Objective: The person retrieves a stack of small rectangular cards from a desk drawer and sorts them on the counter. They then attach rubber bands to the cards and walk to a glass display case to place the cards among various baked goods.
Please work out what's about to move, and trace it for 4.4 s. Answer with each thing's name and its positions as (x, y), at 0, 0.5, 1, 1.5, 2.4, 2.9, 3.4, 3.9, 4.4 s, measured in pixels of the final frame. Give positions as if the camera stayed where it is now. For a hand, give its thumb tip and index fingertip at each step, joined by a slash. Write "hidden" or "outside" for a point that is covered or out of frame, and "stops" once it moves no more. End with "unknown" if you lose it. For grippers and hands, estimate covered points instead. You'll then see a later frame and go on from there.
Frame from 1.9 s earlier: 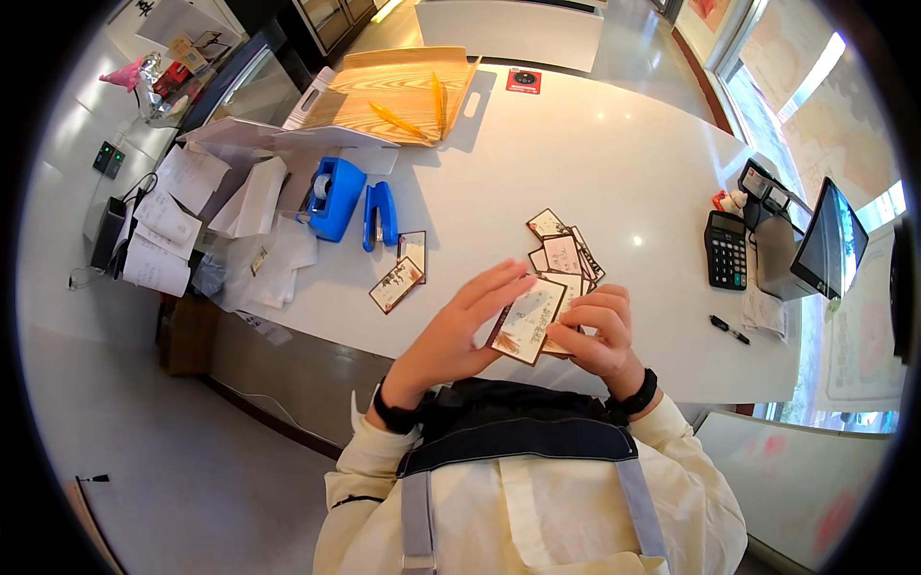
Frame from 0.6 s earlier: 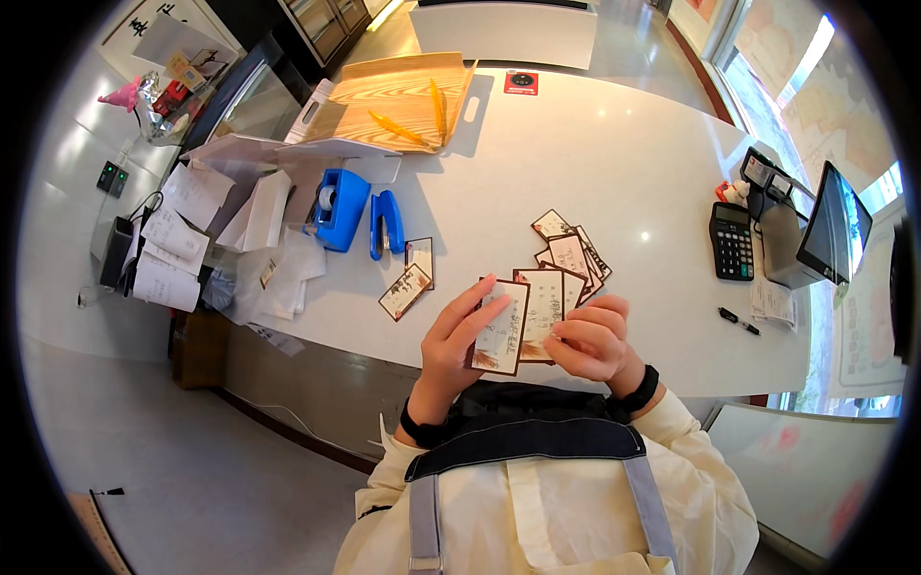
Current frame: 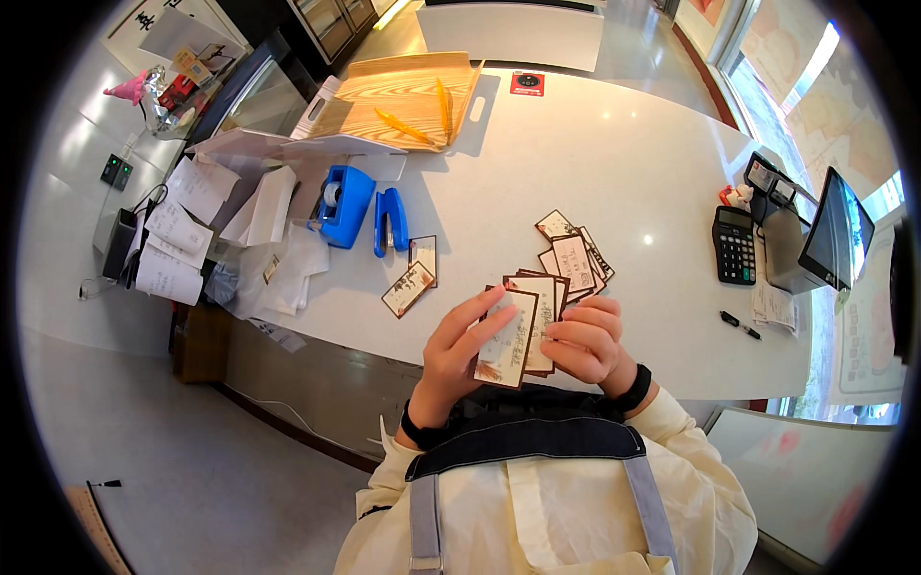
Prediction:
stack of brown-bordered cards: (521, 331) (522, 330) (522, 330) (519, 333) (517, 332) (458, 295) (486, 313) (474, 308) (511, 350)
right hand: (549, 339)/(547, 343) (540, 333)/(566, 333) (549, 327)/(559, 328) (553, 327)/(559, 329) (561, 325)/(564, 327) (571, 285)/(572, 276) (543, 289)/(533, 280) (582, 268)/(570, 256) (553, 333)/(545, 327)

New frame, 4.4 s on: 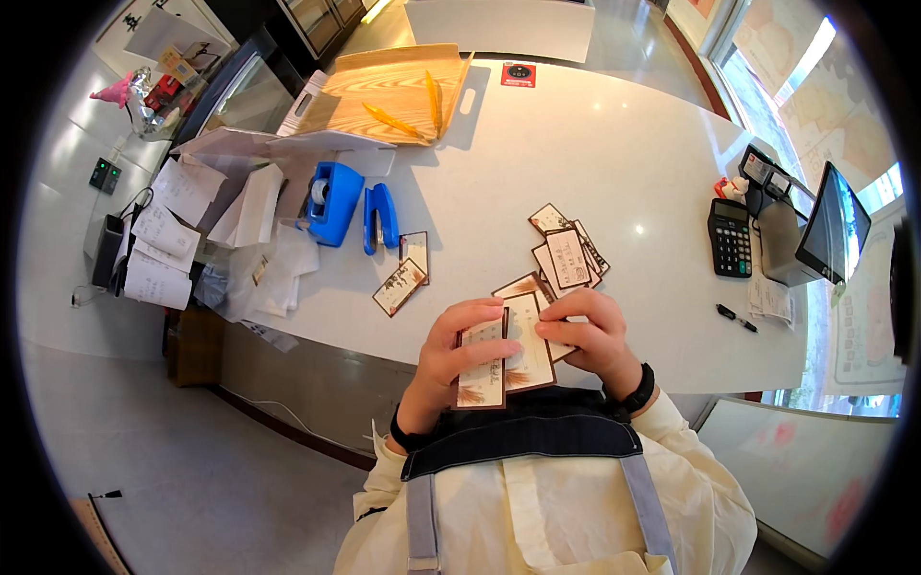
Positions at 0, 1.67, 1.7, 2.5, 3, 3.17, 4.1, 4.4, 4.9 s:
stack of brown-bordered cards: (507, 349) (453, 312) (452, 312) (479, 295) (448, 300) (462, 298) (420, 302) (391, 315) (423, 310)
pink handwritten card: (567, 257) (565, 267) (566, 267) (505, 274) (448, 294) (461, 292) hidden hidden hidden
pink handwritten card: hidden hidden hidden (582, 282) (568, 300) (566, 299) (417, 304) (391, 316) (426, 309)
left hand: (506, 360)/(516, 341) (477, 321)/(479, 311) (476, 320)/(478, 310) (522, 334)/(506, 276) (467, 310)/(474, 285) (479, 306)/(490, 286) (428, 302)/(444, 273) (392, 340)/(413, 265) (434, 325)/(442, 275)
right hand: (549, 331)/(542, 326) (575, 269)/(563, 234) (576, 267)/(565, 232) (532, 265)/(536, 257) (562, 303)/(575, 268) (559, 290)/(571, 270) (554, 287)/(547, 252) (571, 298)/(564, 245) (589, 257)/(581, 257)

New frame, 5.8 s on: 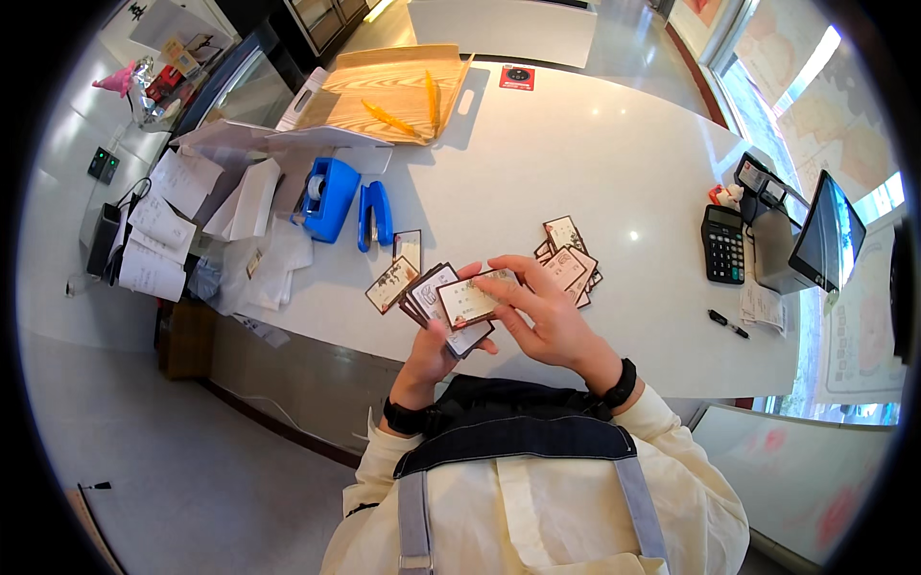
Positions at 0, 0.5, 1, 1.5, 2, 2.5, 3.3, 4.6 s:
stack of brown-bordered cards: (443, 308) (435, 305) (437, 305) (417, 324) (399, 337) (465, 295) (474, 305) (484, 304)
cream label card: (478, 296) (441, 300) (444, 305) (466, 275) (420, 275) stops
pink handwritten card: (563, 269) (555, 277) (544, 280) (419, 323) (400, 337) hidden hidden hidden
pink handwritten card: hidden hidden hidden (559, 271) (542, 284) (521, 276) (488, 303) hidden
pink handwritten card: hidden hidden hidden hidden hidden hidden (574, 288) (489, 303)
left hand: (447, 320)/(473, 266) (423, 302)/(466, 275) (433, 303)/(462, 266) (434, 321)/(441, 301) (411, 331)/(423, 319) (479, 292)/(495, 275) (491, 317)/(501, 289) (497, 304)/(506, 287)
right hand: (494, 321)/(486, 281) (581, 273)/(572, 242) (561, 292)/(554, 271) (480, 288)/(483, 281) (546, 298)/(536, 277) (533, 262)/(526, 268) (582, 295)/(601, 269) (562, 306)/(575, 275)

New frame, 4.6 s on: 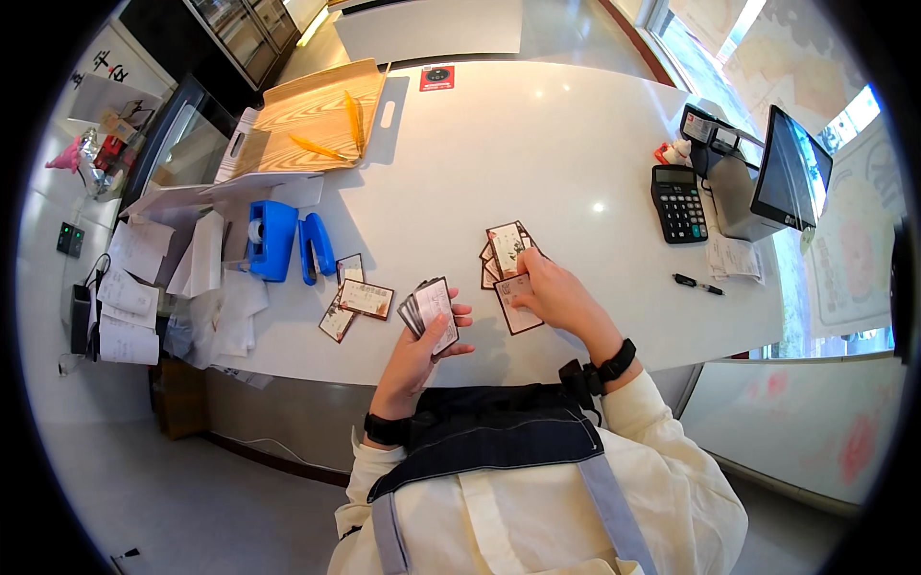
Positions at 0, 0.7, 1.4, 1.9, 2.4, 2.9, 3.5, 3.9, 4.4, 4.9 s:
stack of brown-bordered cards: (430, 315) (425, 324) (416, 316) (437, 313) (425, 316) (429, 313) (421, 323) (422, 321) (423, 323) (444, 333)
pink handwritten card: (520, 303) (469, 340) (417, 316) hidden hidden hidden hidden hidden hidden hidden
cream card with black calligraphy: (507, 249) (507, 249) (508, 254) (472, 305) (431, 316) (433, 311) hidden hidden hidden hidden
cream label card: hidden hidden (502, 278) (502, 278) (507, 274) (494, 303) (422, 323) (418, 320) hidden hidden
pink handwritten card: hidden hidden hidden hidden hidden hidden (520, 282) (531, 302) (564, 281) (483, 328)
left hand: (442, 313)/(452, 293) (431, 346)/(459, 311) (430, 318)/(433, 289) (449, 316)/(456, 298) (431, 310)/(448, 295) (431, 319)/(447, 290) (444, 331)/(447, 311) (443, 325)/(447, 306) (454, 333)/(455, 309) (458, 335)/(449, 289)
right hand: (513, 301)/(521, 267) (501, 347)/(492, 339) (527, 261)/(532, 245) (494, 312)/(492, 310) (515, 298)/(527, 242) (514, 289)/(519, 271) (528, 310)/(526, 250) (548, 305)/(542, 292) (590, 300)/(582, 301) (508, 326)/(505, 326)

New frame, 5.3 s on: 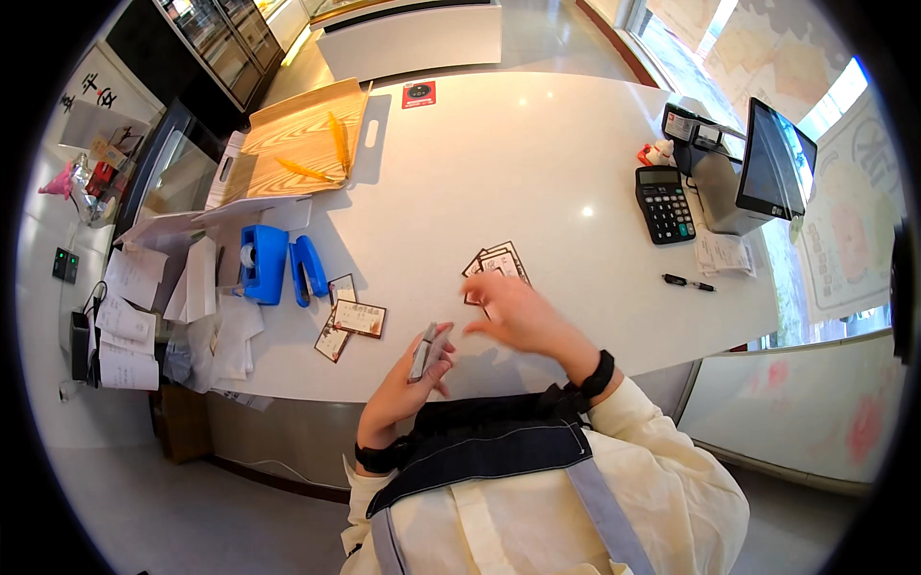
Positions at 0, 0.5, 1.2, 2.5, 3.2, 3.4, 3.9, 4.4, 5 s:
stack of brown-bordered cards: (426, 352) (400, 336) (426, 336) (432, 343) (418, 343) (419, 340) (423, 335) (416, 341) (416, 338)
pink handwritten card: (440, 339) (407, 336) hidden hidden hidden hidden hidden hidden hidden
pink handwritten card: (489, 296) (495, 296) (435, 336) hidden hidden hidden hidden hidden hidden
pink handwritten card: hidden hidden (488, 279) (439, 342) (420, 343) (420, 340) hidden hidden hidden
cream card with black calligraphy: hidden hidden hidden (489, 274) (501, 270) (513, 271) (429, 327) hidden hidden
cream card with black calligraphy: hidden hidden hidden hidden hidden (507, 295) (485, 262) (419, 342) (420, 337)
pink handwritten card: hidden hidden hidden hidden hidden hidden hidden (497, 280) (464, 306)
left hand: (451, 368)/(445, 329) (423, 352)/(422, 322) (436, 338)/(445, 320) (447, 345)/(452, 320) (432, 344)/(439, 320) (434, 340)/(440, 317) (433, 336)/(442, 303) (431, 340)/(437, 314) (428, 342)/(431, 320)
right hand: (471, 321)/(474, 305) (499, 316)/(520, 291) (458, 345)/(469, 338) (468, 337)/(473, 337) (516, 283)/(528, 277) (526, 284)/(529, 284) (495, 281)/(491, 283) (447, 346)/(457, 336) (468, 327)/(477, 317)

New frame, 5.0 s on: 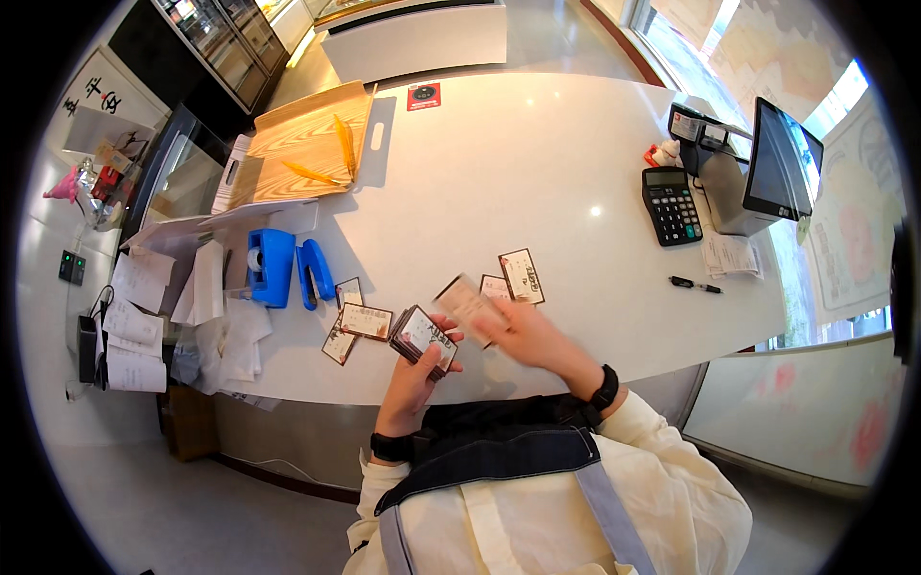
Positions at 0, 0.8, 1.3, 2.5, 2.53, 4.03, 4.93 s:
stack of brown-bordered cards: (423, 341) (425, 343) (443, 336) (471, 394) (473, 399) (615, 436) (575, 430)
pink handwritten card: (471, 309) (429, 343) hidden hidden hidden hidden hidden
cream card with black calligraphy: (521, 276) (509, 275) (449, 327) hidden hidden hidden hidden
pink handwritten card: (495, 287) (495, 287) (495, 287) (443, 412) (447, 417) hidden hidden
left hand: (435, 345)/(438, 323) (436, 341)/(445, 321) (452, 342)/(462, 321) (476, 417)/(480, 371) (475, 426)/(479, 380) (425, 512)/(425, 496) (432, 517)/(430, 502)
right hand: (475, 330)/(484, 320) (517, 296)/(538, 277) (471, 347)/(474, 326) (475, 391)/(479, 364) (479, 395)/(481, 370) (625, 429)/(630, 421) (577, 457)/(583, 442)

